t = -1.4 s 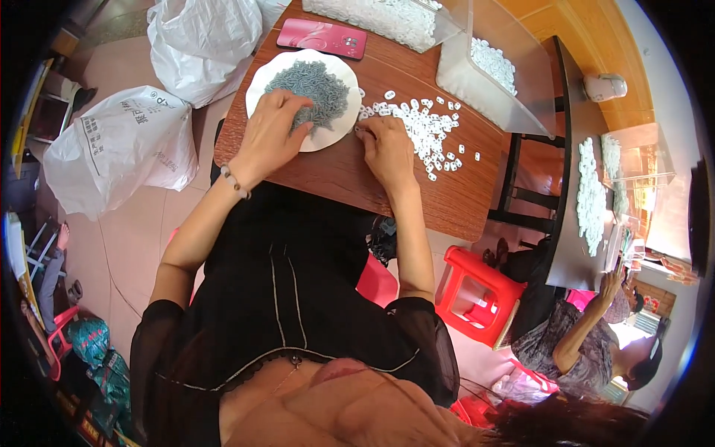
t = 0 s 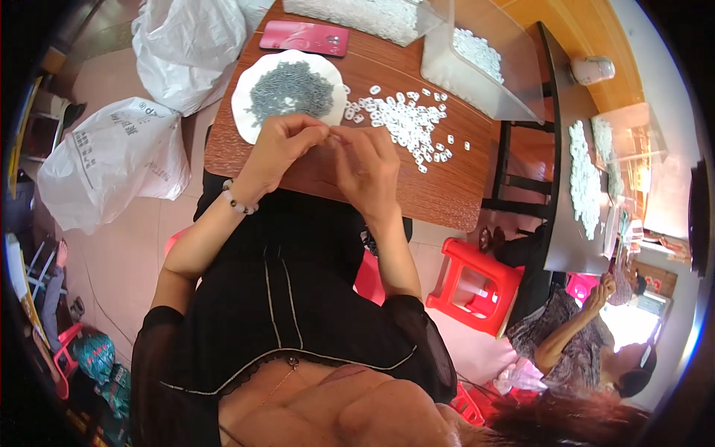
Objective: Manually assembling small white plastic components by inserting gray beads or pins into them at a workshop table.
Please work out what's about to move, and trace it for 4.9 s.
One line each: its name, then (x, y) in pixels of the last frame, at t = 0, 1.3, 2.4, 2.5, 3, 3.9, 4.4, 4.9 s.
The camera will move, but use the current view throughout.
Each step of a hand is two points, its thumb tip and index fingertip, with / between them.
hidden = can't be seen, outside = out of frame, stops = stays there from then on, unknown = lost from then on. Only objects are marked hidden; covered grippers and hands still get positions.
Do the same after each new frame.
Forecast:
white plastic housing: hidden (356, 173) (350, 176) (351, 175) (352, 174) (357, 173) (360, 172) (406, 175)
small gray spring: hidden hidden (346, 175) (347, 174) (346, 172) (344, 174) (354, 169) (399, 171)
left hand: (323, 132)/(328, 134) (342, 172)/(346, 174) (344, 177)/(343, 178) (345, 176)/(343, 178) (339, 169)/(343, 174) (339, 175)/(342, 175) (338, 164)/(345, 173) (372, 149)/(375, 136)
right hand: (340, 143)/(341, 132) (360, 175)/(359, 176) stops

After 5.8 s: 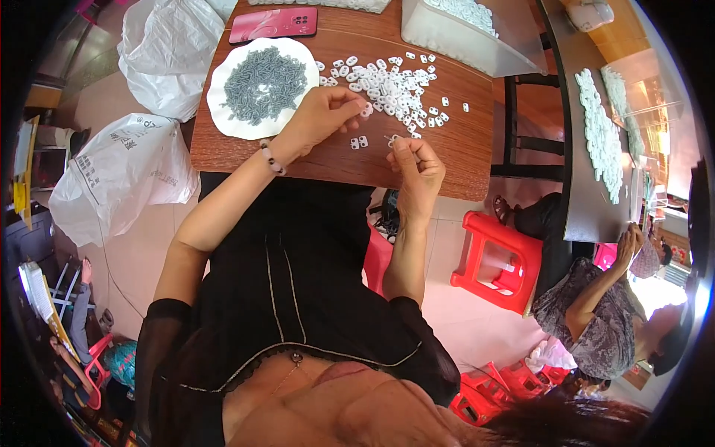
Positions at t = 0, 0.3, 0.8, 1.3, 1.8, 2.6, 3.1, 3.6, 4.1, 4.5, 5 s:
white plastic housing: (394, 141) (381, 142) (370, 143) (357, 150) (344, 154) (341, 152) (340, 161) (348, 160) (345, 166) stops
white two-hole plastic insert: (366, 110) (356, 125) (359, 149) (339, 147) (332, 145) (335, 146) (336, 156) (344, 158) (342, 164) stops
left hand: (362, 105)/(364, 106) (353, 121)/(363, 118) (354, 149)/(356, 147) (330, 143)/(342, 147) (324, 141)/(334, 147) (325, 143)/(335, 147) (330, 151)/(337, 156) (336, 152)/(342, 161) (340, 160)/(342, 169) (340, 162)/(340, 174) (340, 164)/(342, 176)
right hand: (399, 141)/(394, 146) (390, 142)/(381, 147) (379, 143)/(369, 149) (366, 147)/(360, 152) (350, 152)/(351, 158) (347, 151)/(348, 156) (342, 160)/(338, 137) (347, 169)/(336, 142) (342, 174)/(335, 142) (338, 177)/(335, 149) (336, 178)/(333, 151)

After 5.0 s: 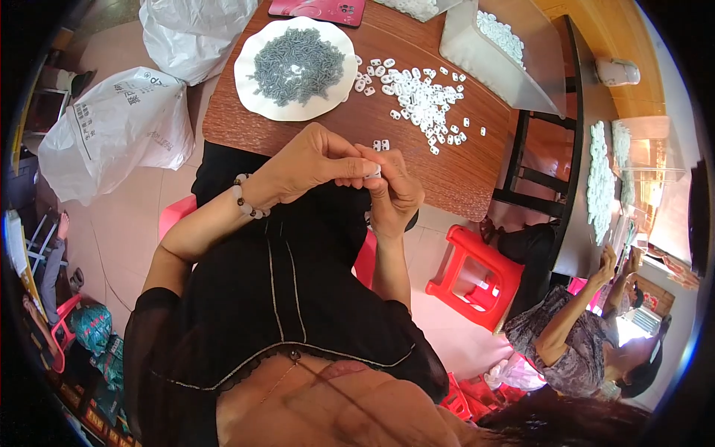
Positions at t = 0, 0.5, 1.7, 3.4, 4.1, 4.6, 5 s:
white plastic housing: (374, 172) (386, 161) (407, 157) (391, 161) (380, 151) (372, 148) (383, 146)
white two-hole plastic insert: (374, 171) (386, 161) (407, 157) (391, 161) (380, 151) (372, 148) (383, 146)
left hand: (373, 167)/(370, 179) (379, 157)/(379, 167) (401, 153)/(403, 161) (385, 157)/(384, 169) (369, 137)/(373, 149) (356, 130)/(359, 142) (346, 125)/(353, 138)
right hand: (366, 180)/(365, 152) (378, 164)/(373, 145) (415, 164)/(399, 141) (397, 169)/(382, 146) (381, 165)/(376, 141) (371, 157)/(364, 137) (382, 153)/(379, 133)

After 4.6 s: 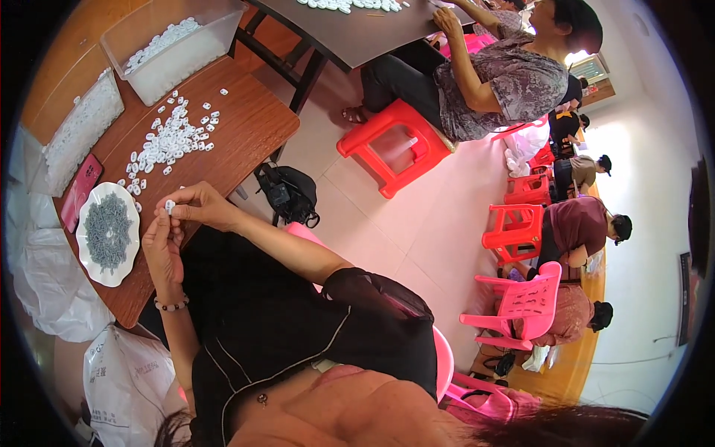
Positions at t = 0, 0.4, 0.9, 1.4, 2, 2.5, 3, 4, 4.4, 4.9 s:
white plastic housing: (170, 207) (174, 195) (185, 195) (183, 194) (178, 189) (158, 112) hidden hidden hidden hidden
white two-hole plastic insert: (170, 207) (174, 195) (185, 195) (183, 194) (178, 189) (158, 112) hidden hidden hidden hidden
white plastic housing: hidden hidden hidden hidden hidden hidden hidden (215, 144) (217, 143) (208, 158)
right hand: (173, 212)/(162, 209) (177, 200)/(165, 194) (185, 196)/(177, 194) (185, 196)/(177, 192) (182, 186)/(172, 185) (158, 101)/(158, 99) (162, 13)/(162, 20) (221, 142)/(219, 136) (221, 143)/(220, 137) (210, 157)/(210, 153)

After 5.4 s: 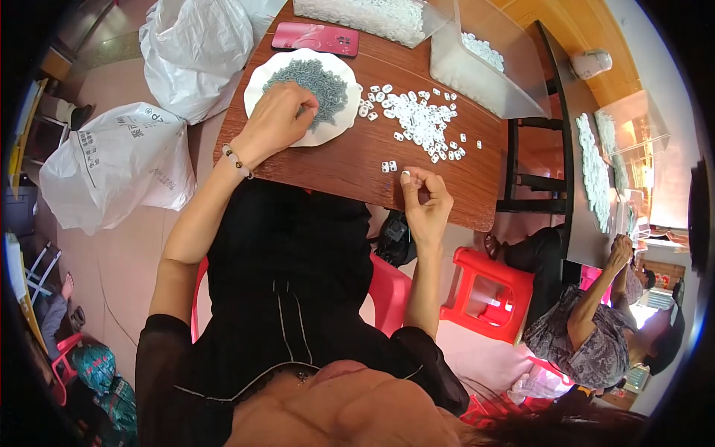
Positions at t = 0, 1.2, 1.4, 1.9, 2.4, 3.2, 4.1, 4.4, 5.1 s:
white plastic housing: (406, 174) (389, 173) (387, 165) (324, 111) (323, 102) (328, 105) (320, 103) (332, 116) (370, 151)
left hand: (312, 110)/(312, 103) (319, 103)/(313, 102) (317, 94)/(312, 96) (309, 84)/(315, 89) (316, 92)/(320, 91) (316, 102)/(323, 100) (314, 102)/(316, 104) (326, 114)/(327, 119) (347, 145)/(345, 150)
right hand: (407, 176)/(410, 171) (391, 176)/(394, 171) (391, 168)/(392, 161) (325, 115)/(330, 109) (325, 102)/(323, 103) (331, 102)/(324, 112) (325, 110)/(329, 101) (337, 118)/(338, 112) (371, 156)/(368, 149)

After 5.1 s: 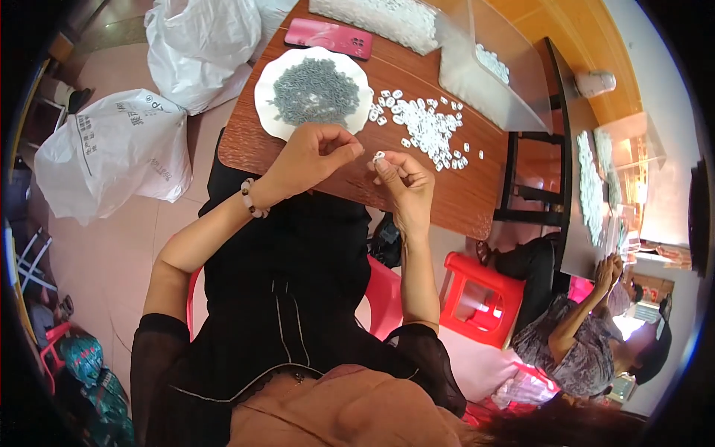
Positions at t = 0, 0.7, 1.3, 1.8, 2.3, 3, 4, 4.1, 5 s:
white plastic housing: (379, 158) (375, 176) stops
left hand: (358, 151)/(355, 155) (365, 172)/(359, 173) (362, 173)/(359, 174) (363, 173)/(358, 175) (359, 176)/(355, 178) (363, 166)/(360, 173) (361, 174)/(358, 176) stops
right hand: (380, 163)/(377, 155) (380, 176)/(375, 180) (378, 177)/(376, 182) (374, 178)/(373, 184) (369, 179)/(370, 188) (378, 174)/(375, 181) stops

